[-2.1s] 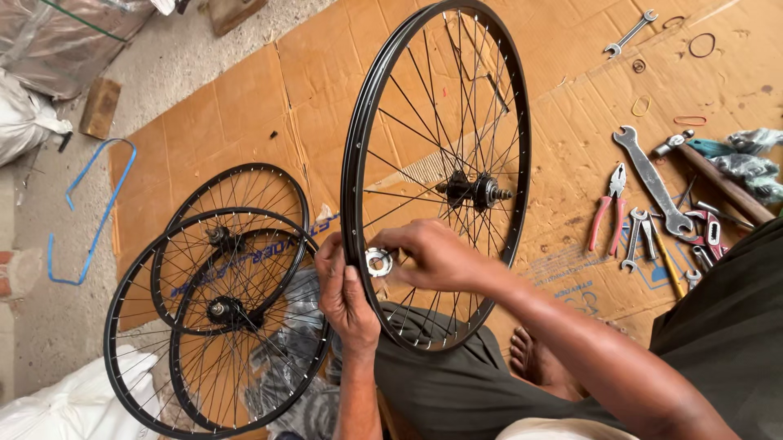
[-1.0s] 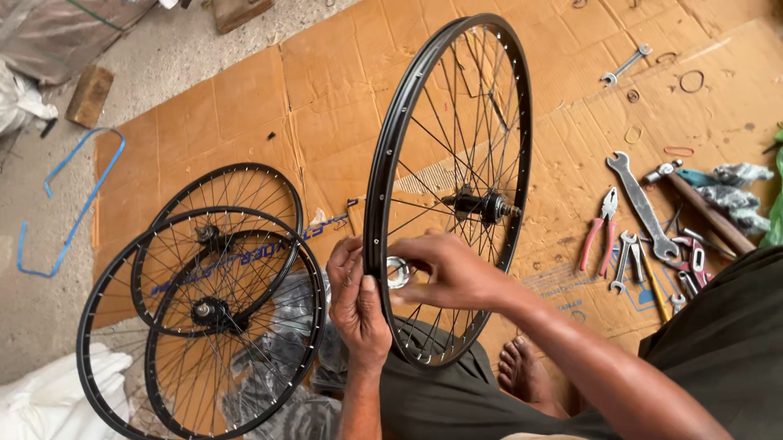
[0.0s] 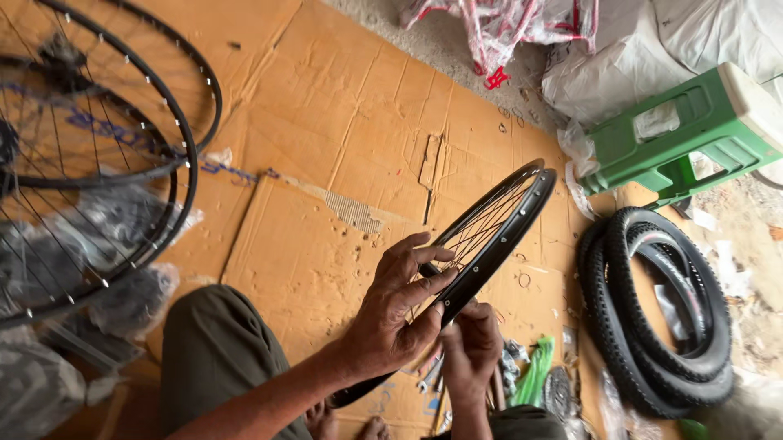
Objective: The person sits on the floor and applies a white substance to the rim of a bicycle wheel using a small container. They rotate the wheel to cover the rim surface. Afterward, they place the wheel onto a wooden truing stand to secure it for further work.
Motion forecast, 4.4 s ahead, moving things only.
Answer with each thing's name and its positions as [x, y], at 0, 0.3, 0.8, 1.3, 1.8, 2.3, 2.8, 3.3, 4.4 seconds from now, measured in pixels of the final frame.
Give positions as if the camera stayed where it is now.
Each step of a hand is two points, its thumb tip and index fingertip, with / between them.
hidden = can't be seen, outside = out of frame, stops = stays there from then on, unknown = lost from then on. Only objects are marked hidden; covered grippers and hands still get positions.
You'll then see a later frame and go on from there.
black spoked bicycle wheel: [459, 266] [465, 285] [464, 283] [472, 290] [455, 294] [446, 289] [455, 289] [438, 288] [428, 269]
small round silver spoke wrench: hidden hidden hidden hidden hidden [404, 313] [401, 294] [398, 275] [328, 276]
left hand: [438, 306]/[456, 274] [442, 330]/[463, 298] [448, 321]/[465, 292] [464, 335]/[474, 305] [382, 322]/[393, 291] [392, 312]/[406, 302] [395, 333]/[395, 309] [358, 302]/[368, 279] [330, 274]/[349, 252]
right hand: [445, 321]/[455, 312] [452, 342]/[442, 327] [461, 314]/[469, 294] [468, 340]/[469, 331] [377, 332]/[382, 308] [382, 310]/[425, 301] [418, 303]/[425, 276] [375, 290]/[374, 258] [323, 294]/[333, 267]

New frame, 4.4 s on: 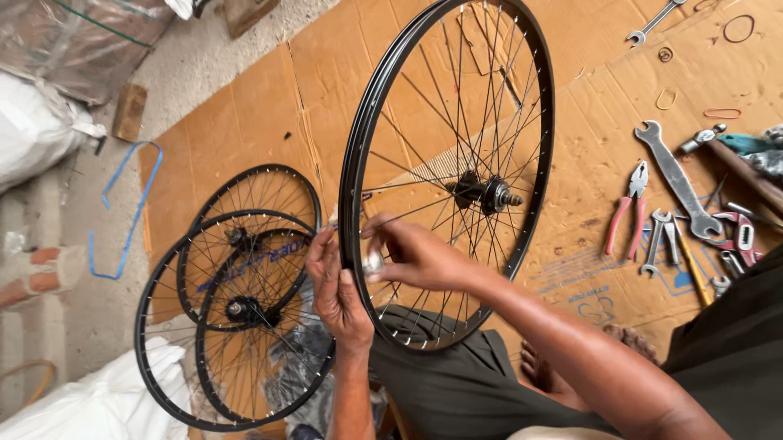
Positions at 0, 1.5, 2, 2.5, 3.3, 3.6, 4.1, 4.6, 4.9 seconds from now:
black spoked bicycle wheel: [453, 183] [474, 184] [460, 194] [438, 222] [446, 212] [449, 215] [446, 211] [454, 204] [452, 205]
small round silver spoke wrench: [373, 260] [376, 273] [429, 269] hidden hidden hidden hidden hidden hidden
left hand: [345, 271]/[346, 243] [358, 281]/[359, 248] [388, 290]/[385, 260] [406, 288]/[389, 262] [423, 278]/[404, 255] [419, 284]/[411, 264] [413, 281]/[403, 262] [435, 266]/[418, 237] [429, 268]/[412, 258]
right hand: [377, 278]/[374, 250] [392, 294]/[384, 275] [426, 277]/[417, 258] [450, 252]/[454, 226] [468, 229]/[472, 209] [478, 233]/[473, 212] [482, 265]/[459, 250] [475, 221]/[477, 207] [483, 253]/[485, 223]

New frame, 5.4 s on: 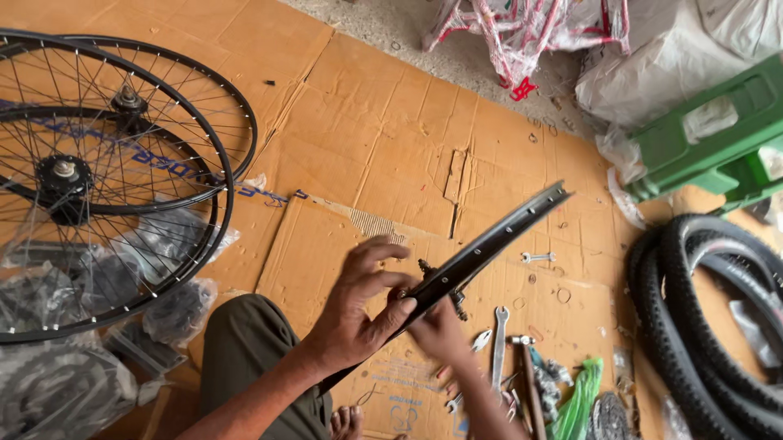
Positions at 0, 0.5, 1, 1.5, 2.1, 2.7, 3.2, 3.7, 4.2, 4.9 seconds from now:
black spoked bicycle wheel: [448, 279] [449, 278] [470, 283] [458, 292] [461, 290] [453, 292] [459, 285] [458, 279] [463, 283] [471, 288]
small round silver spoke wrench: hidden hidden hidden hidden hidden [400, 351] [425, 309] hidden hidden [446, 316]
left hand: [415, 306]/[412, 282] [421, 308]/[433, 272] [434, 321]/[430, 284] [411, 339]/[428, 307] [434, 352]/[440, 321] [402, 333]/[401, 316] [396, 327]/[399, 299] [414, 317]/[429, 282] [438, 321]/[430, 296] [431, 323]/[445, 307]
right hand: [391, 311]/[395, 288] [413, 310]/[424, 287] [432, 309]/[445, 298] [437, 346]/[441, 324] [434, 342]/[448, 330] [376, 341]/[383, 322] [416, 321]/[409, 310] [429, 318]/[440, 300] [454, 320]/[445, 301] [433, 335]/[451, 324]

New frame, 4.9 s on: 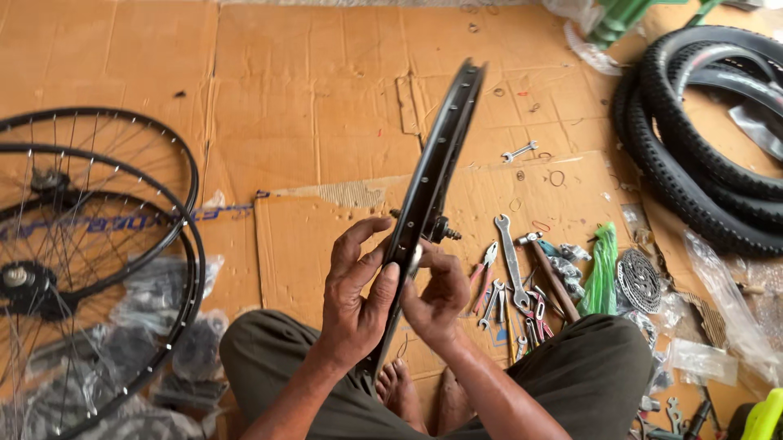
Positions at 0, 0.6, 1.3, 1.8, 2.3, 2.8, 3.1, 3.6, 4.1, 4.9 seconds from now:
black spoked bicycle wheel: [425, 220] [413, 237] [436, 237] [454, 225] [448, 230] [434, 220] [401, 220] [405, 221] [415, 221] [416, 234]
small round silver spoke wrench: [416, 255] [340, 174] [376, 177] [368, 175] [376, 178] [369, 163] [449, 162] [396, 264] [401, 251] hidden
left hand: [392, 272]/[402, 250] [403, 298]/[396, 266] [397, 329]/[411, 299] [398, 342]/[385, 305] [367, 330]/[365, 303] [360, 323]/[358, 295] [372, 326]/[346, 267] [380, 309]/[354, 254] [394, 327]/[370, 272] [384, 315]/[379, 272]
right hand: [411, 278]/[423, 261] [335, 202]/[347, 193] [374, 198]/[383, 189] [362, 199]/[373, 190] [371, 200]/[381, 193] [367, 186]/[383, 182] [445, 177]/[438, 156] [383, 280]/[400, 248] [396, 263]/[405, 231] [411, 303]/[404, 284]

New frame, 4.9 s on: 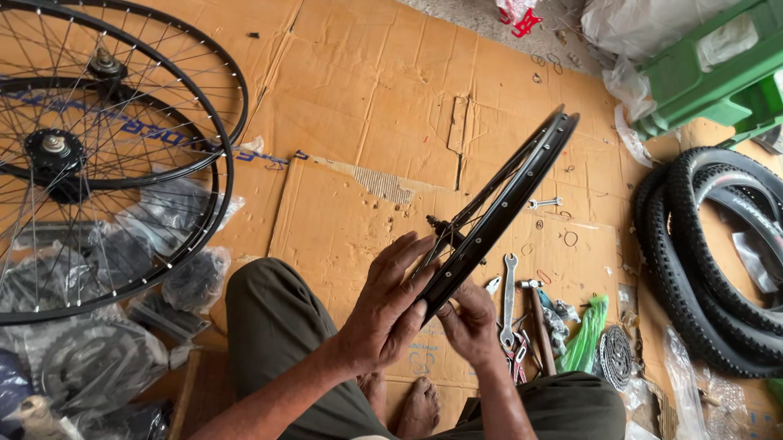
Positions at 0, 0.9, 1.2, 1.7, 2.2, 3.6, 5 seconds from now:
black spoked bicycle wheel: [471, 238] [479, 235] [480, 222] [479, 229] [501, 228] [482, 239] [456, 218]
left hand: [424, 302]/[438, 260] [430, 288]/[434, 272] [408, 272]/[414, 263] [431, 258]/[437, 233] [462, 257]/[448, 236] [425, 268]/[429, 243] [401, 259]/[393, 224]
right hand: [436, 303]/[434, 283] [426, 298]/[416, 273] [424, 273]/[430, 234] [426, 256]/[419, 241] [439, 242]/[455, 246] [423, 259]/[413, 247] [414, 268]/[399, 252]

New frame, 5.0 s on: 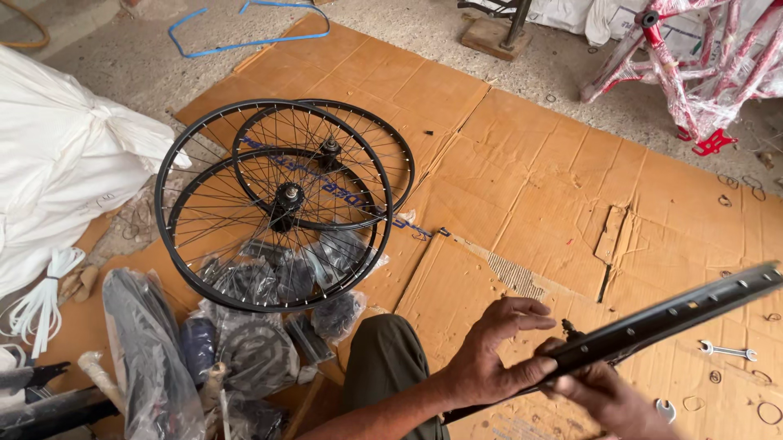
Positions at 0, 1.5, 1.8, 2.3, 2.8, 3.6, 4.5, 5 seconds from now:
black spoked bicycle wheel: [612, 342] [616, 347] [634, 360] [637, 368] [631, 372] [622, 359] [645, 376] [627, 362]
small round silver spoke wrench: hidden [637, 414] outside outside [568, 407] [551, 375] hidden hidden
left hand: [547, 367]/[543, 328] [575, 356]/[590, 327] [582, 370]/[601, 343] [555, 376]/[581, 351] [546, 384]/[570, 361] [531, 366]/[556, 346] [567, 393]/[578, 374] [559, 372]/[574, 352]
right hand: [548, 381]/[533, 357] [673, 396]/[658, 384] outside outside/[597, 423] [570, 419]/[582, 394] [547, 371]/[552, 349] [566, 380]/[581, 393] [557, 365]/[556, 352]

